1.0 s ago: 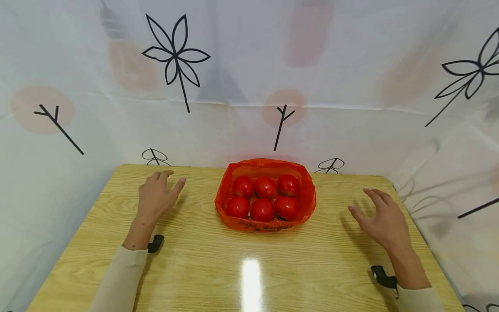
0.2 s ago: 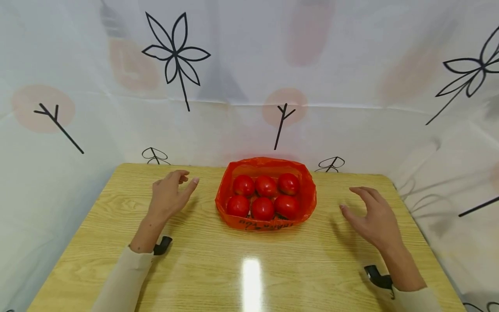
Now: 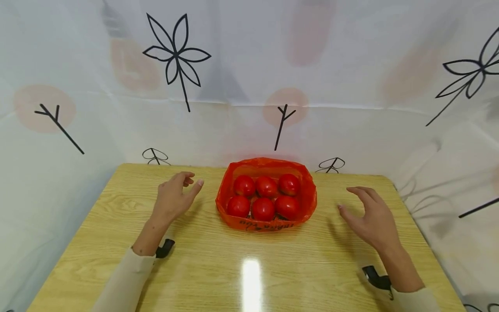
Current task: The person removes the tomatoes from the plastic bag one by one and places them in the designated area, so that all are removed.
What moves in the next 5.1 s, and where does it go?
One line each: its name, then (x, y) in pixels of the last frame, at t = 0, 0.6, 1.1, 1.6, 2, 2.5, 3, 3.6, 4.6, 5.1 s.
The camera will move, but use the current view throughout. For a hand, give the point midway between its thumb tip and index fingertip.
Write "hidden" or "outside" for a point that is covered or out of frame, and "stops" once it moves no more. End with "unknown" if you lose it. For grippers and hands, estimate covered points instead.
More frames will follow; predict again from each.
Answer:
left hand: (205, 179) (219, 187) (228, 192) (231, 193) (230, 196) stops
right hand: (351, 199) (342, 199) (333, 198) (319, 197) (309, 198) (301, 199) (289, 202) (287, 204) stops

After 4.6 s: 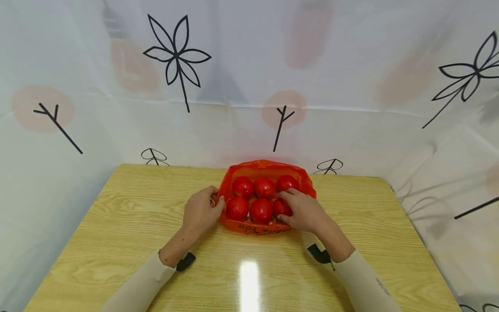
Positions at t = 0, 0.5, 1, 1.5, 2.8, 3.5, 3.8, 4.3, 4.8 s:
red tomato: (283, 207) (284, 206) (286, 200) (289, 195) (316, 182) (326, 181) (328, 180) (331, 181) (333, 183)
right hand: (285, 209) (286, 207) (288, 200) (291, 195) (319, 181) (330, 179) (333, 178) (336, 179) (337, 181)

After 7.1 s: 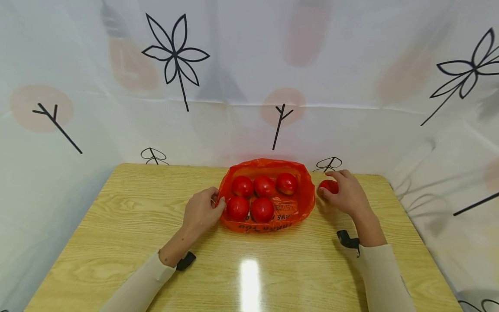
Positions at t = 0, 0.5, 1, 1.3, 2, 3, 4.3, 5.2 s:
right hand: (332, 183) (329, 179) (321, 179) (315, 181) (294, 189) (272, 204) (264, 212) (267, 210)

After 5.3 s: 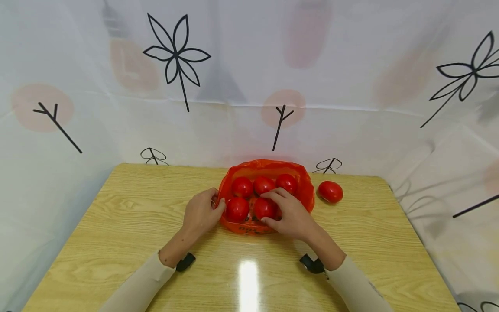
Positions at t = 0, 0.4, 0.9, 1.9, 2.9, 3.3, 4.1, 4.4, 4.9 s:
red tomato: (265, 209) (270, 207) (276, 204) (297, 203) (319, 203) (331, 201) (347, 196) (352, 195) (357, 195)
right hand: (268, 210) (273, 208) (281, 206) (304, 205) (327, 204) (339, 203) (356, 196) (360, 195) (365, 194)

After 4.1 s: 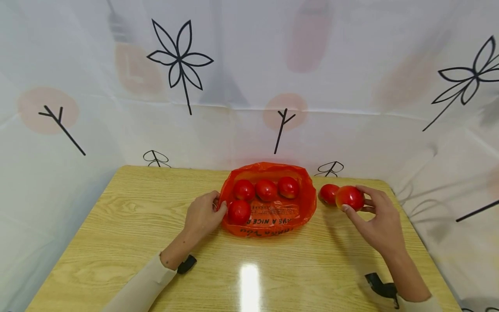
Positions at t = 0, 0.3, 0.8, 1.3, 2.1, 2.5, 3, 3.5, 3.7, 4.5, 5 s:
red tomato: (349, 199) (354, 199) (358, 198) (361, 199) (359, 200) stops
right hand: (358, 199) (362, 198) (367, 197) (370, 198) (368, 198) (369, 198) (368, 198) (368, 195) (368, 194) (358, 190) (343, 190)

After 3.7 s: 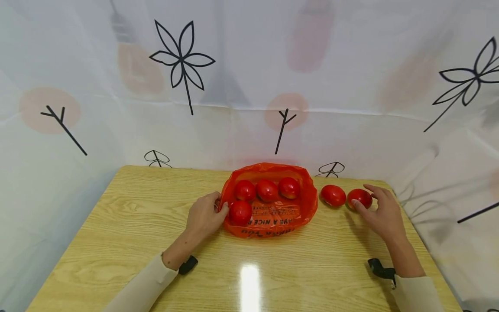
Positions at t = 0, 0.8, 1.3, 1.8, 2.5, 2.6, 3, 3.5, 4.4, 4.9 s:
right hand: (369, 195) (359, 191) (344, 190) (328, 190) (310, 194) (307, 194) (299, 196) (285, 199) (262, 207) (254, 211)

